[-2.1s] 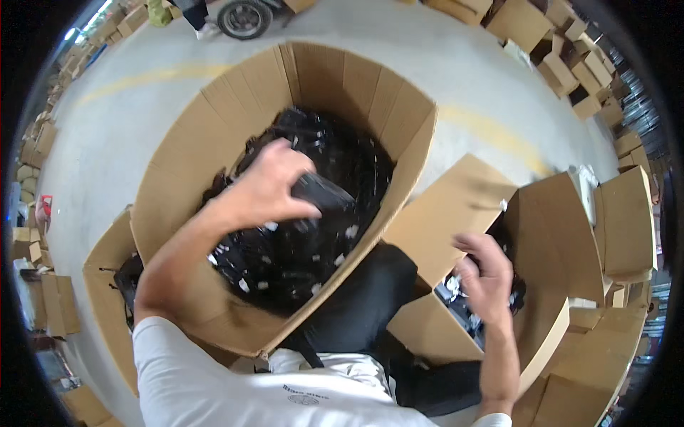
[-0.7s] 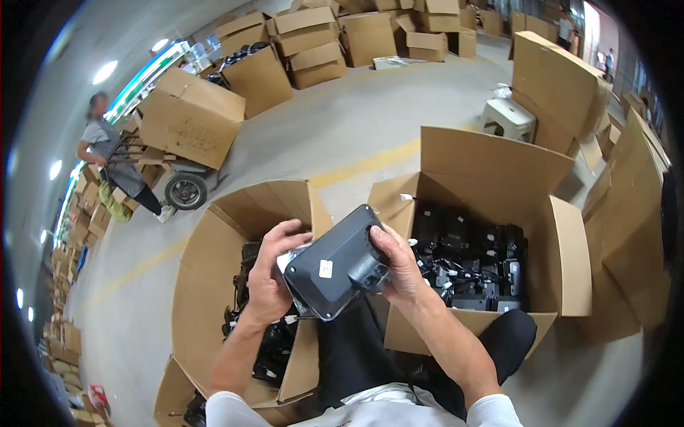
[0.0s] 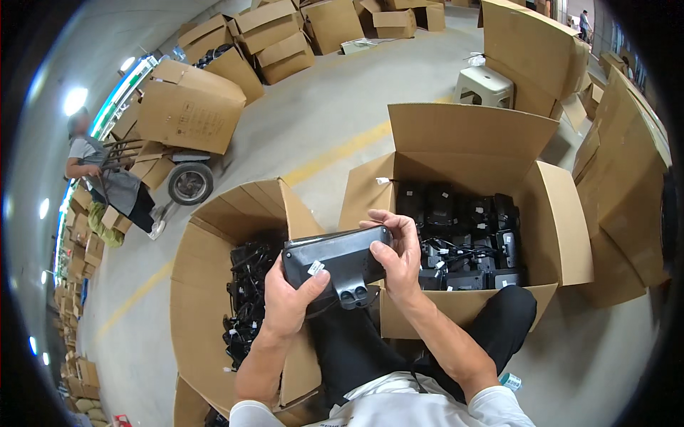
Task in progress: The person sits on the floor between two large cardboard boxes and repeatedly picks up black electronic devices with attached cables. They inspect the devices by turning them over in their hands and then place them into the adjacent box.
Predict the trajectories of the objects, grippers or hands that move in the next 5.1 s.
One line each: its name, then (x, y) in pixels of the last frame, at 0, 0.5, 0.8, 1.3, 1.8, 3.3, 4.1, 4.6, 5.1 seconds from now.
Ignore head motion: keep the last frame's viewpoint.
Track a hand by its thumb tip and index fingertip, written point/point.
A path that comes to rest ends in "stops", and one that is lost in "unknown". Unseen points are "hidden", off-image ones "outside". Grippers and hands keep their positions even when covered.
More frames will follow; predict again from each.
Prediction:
black display unit with cables: (338, 266) (330, 253) (362, 195) (475, 207) (482, 217) hidden hidden hidden hidden
black display unit with cables: hidden hidden hidden hidden hidden (325, 236) (373, 251) (336, 211) (290, 233)
black display unit with cables: hidden hidden hidden hidden hidden hidden (245, 291) (236, 231) (338, 193)
left hand: (329, 273)/(313, 245) (315, 270)/(296, 237) (342, 225)/(338, 176) (334, 181)/(340, 182) (222, 267)/(228, 268) (290, 320)/(292, 319) (220, 289)/(221, 292) (223, 255)/(219, 245) (263, 256)/(277, 230)
right hand: (376, 243)/(383, 219) (356, 252)/(359, 230) (401, 215)/(400, 177) (482, 208)/(478, 211) (481, 209)/(480, 217) (338, 235)/(346, 220) (387, 250)/(389, 235) (346, 227)/(363, 205) (360, 277)/(389, 215)

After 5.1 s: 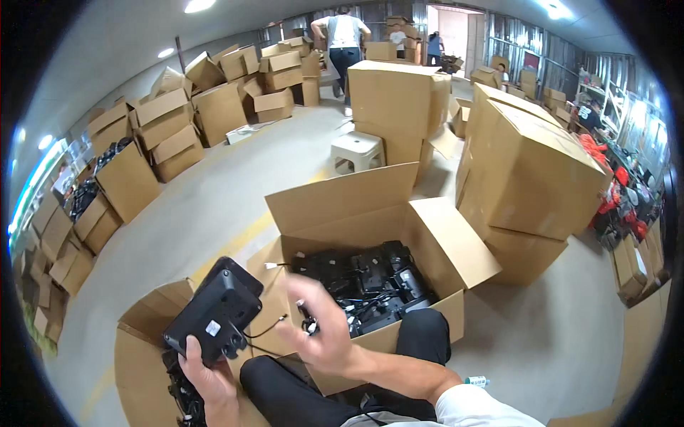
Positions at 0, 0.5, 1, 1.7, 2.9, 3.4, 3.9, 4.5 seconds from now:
black display unit with cables: (212, 315) (288, 319) (286, 311) (395, 237) (391, 260) hidden hidden hidden
black display unit with cables: (240, 278) (273, 304) (278, 293) hidden hidden hidden hidden hidden
black display unit with cables: hidden hidden hidden hidden hidden hidden (209, 421) (123, 342)
left hand: (195, 336)/(201, 315) (274, 337)/(272, 320) (285, 326)/(259, 298) (384, 293)/(388, 283) (351, 292)/(354, 269) (208, 408)/(202, 409) (212, 425)/(208, 420) (101, 352)/(109, 343)
right hand: (270, 334)/(278, 284) (303, 300)/(313, 279) (315, 309)/(310, 278) (405, 237)/(400, 245) (384, 258)/(390, 261) (410, 257)/(415, 262) (345, 291)/(341, 281) (207, 385)/(187, 341)

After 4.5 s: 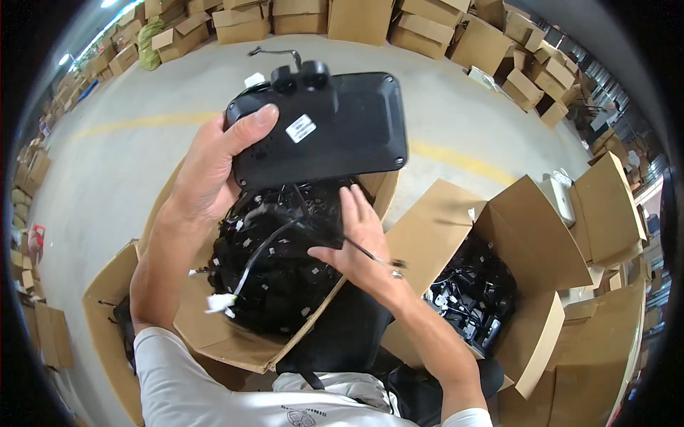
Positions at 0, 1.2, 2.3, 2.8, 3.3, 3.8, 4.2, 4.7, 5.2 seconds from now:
black display unit with cables: (317, 130) (273, 125) (364, 248) (387, 270) (422, 252) (450, 261) (460, 262) (471, 262) (471, 269)
black display unit with cables: hidden (285, 266) (387, 217) (399, 248) (410, 277) (433, 279) (442, 267) (453, 298) (446, 303)
left hand: (269, 108)/(283, 109) (186, 112)/(224, 89) (308, 217)/(302, 213) (351, 243)/(367, 243) (402, 287)/(395, 265) (422, 275)/(413, 251) (420, 269)/(418, 259) (433, 320)/(428, 252) (420, 315)/(420, 265)
right hand: (319, 246)/(353, 191) (309, 232)/(318, 218) (399, 249)/(414, 225) (439, 268)/(446, 250) (432, 285)/(435, 264) (444, 300)/(465, 270) (424, 306)/(435, 285) (469, 309)/(474, 277) (464, 305)/(474, 286)

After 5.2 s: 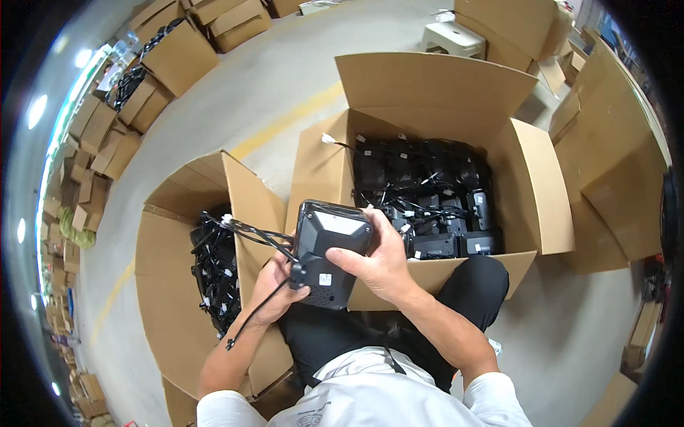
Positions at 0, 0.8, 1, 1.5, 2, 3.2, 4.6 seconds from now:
black display unit with cables: (331, 205) (323, 231) (321, 238) (316, 252) (315, 269) (330, 260) (489, 163)
black display unit with cables: (330, 257) (336, 259) (333, 259) (317, 256) (299, 253) (316, 229) hidden
left hand: (312, 288)/(297, 237) (310, 265)/(315, 247) (309, 264)/(313, 247) (278, 253)/(309, 251) (293, 258)/(332, 264) (303, 267)/(332, 290) (459, 191)/(464, 165)
right hand: (330, 255)/(346, 218) (346, 232)/(359, 223) (345, 230)/(356, 225) (340, 260)/(355, 212) (337, 267)/(339, 226) (357, 230)/(352, 227) (493, 167)/(501, 179)

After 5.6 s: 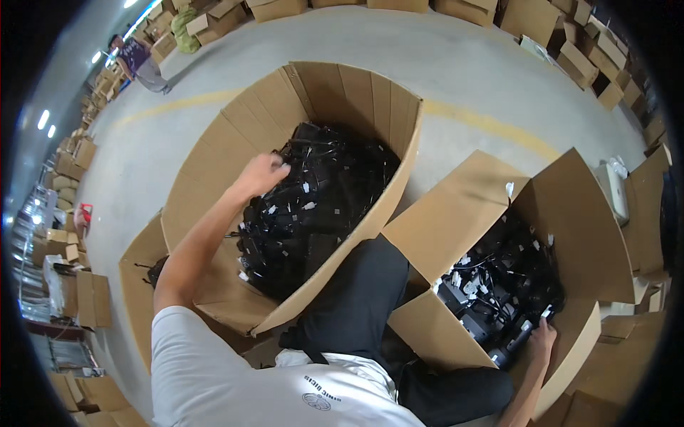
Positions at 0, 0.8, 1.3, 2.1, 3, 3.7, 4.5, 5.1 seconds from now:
black display unit with cables: hidden (342, 200) (426, 245) (526, 256) (480, 362) (564, 342) (514, 333) (527, 335)
black display unit with cables: hidden hidden hidden (441, 199) (488, 333) (565, 324) hidden hidden
left hand: (294, 172)/(288, 170) (333, 185)/(332, 184) (350, 227)/(347, 220) (388, 243)/(399, 163) (465, 360)/(465, 279) (540, 330)/(544, 293) (516, 332)/(512, 317) (488, 170)/(490, 158)
right hand: (544, 318)/(540, 328) (504, 323)/(525, 296) (425, 269)/(439, 236) (474, 313)/(546, 292) (484, 368)/(495, 340) (544, 398)/(555, 331) (567, 383)/(562, 367) (513, 351)/(516, 341)

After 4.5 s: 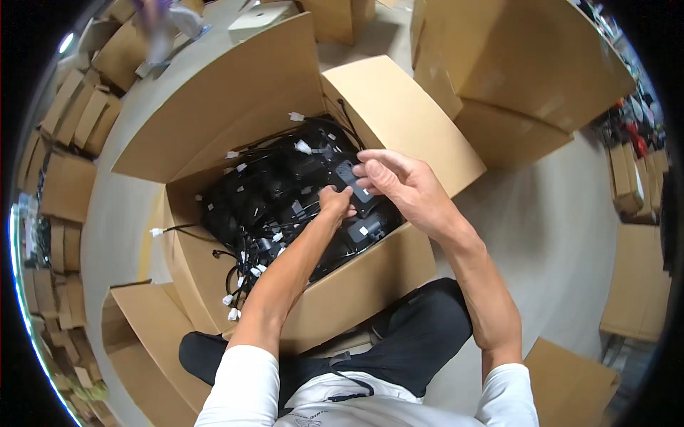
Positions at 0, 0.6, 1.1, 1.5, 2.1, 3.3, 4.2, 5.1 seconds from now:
black display unit with cables: hidden hidden hidden (114, 369) (160, 360) (157, 289) (210, 377) (222, 358)
black display unit with cables: hidden hidden hidden hidden (176, 395) (308, 383) (169, 331) (197, 335)
left hand: (350, 187)/(336, 186) (120, 294)/(120, 279) (184, 344)/(180, 345) (111, 369)/(118, 368) (141, 410)/(154, 398) (140, 304)/(144, 290) (238, 409)/(203, 411) (217, 383)/(206, 343)
right hand: (367, 165)/(356, 160) (310, 247)/(313, 229) (307, 243)/(318, 223) (271, 254)/(278, 234) (196, 325)/(169, 350) (291, 373)/(275, 341) (215, 343)/(201, 323) (220, 348)/(234, 314)

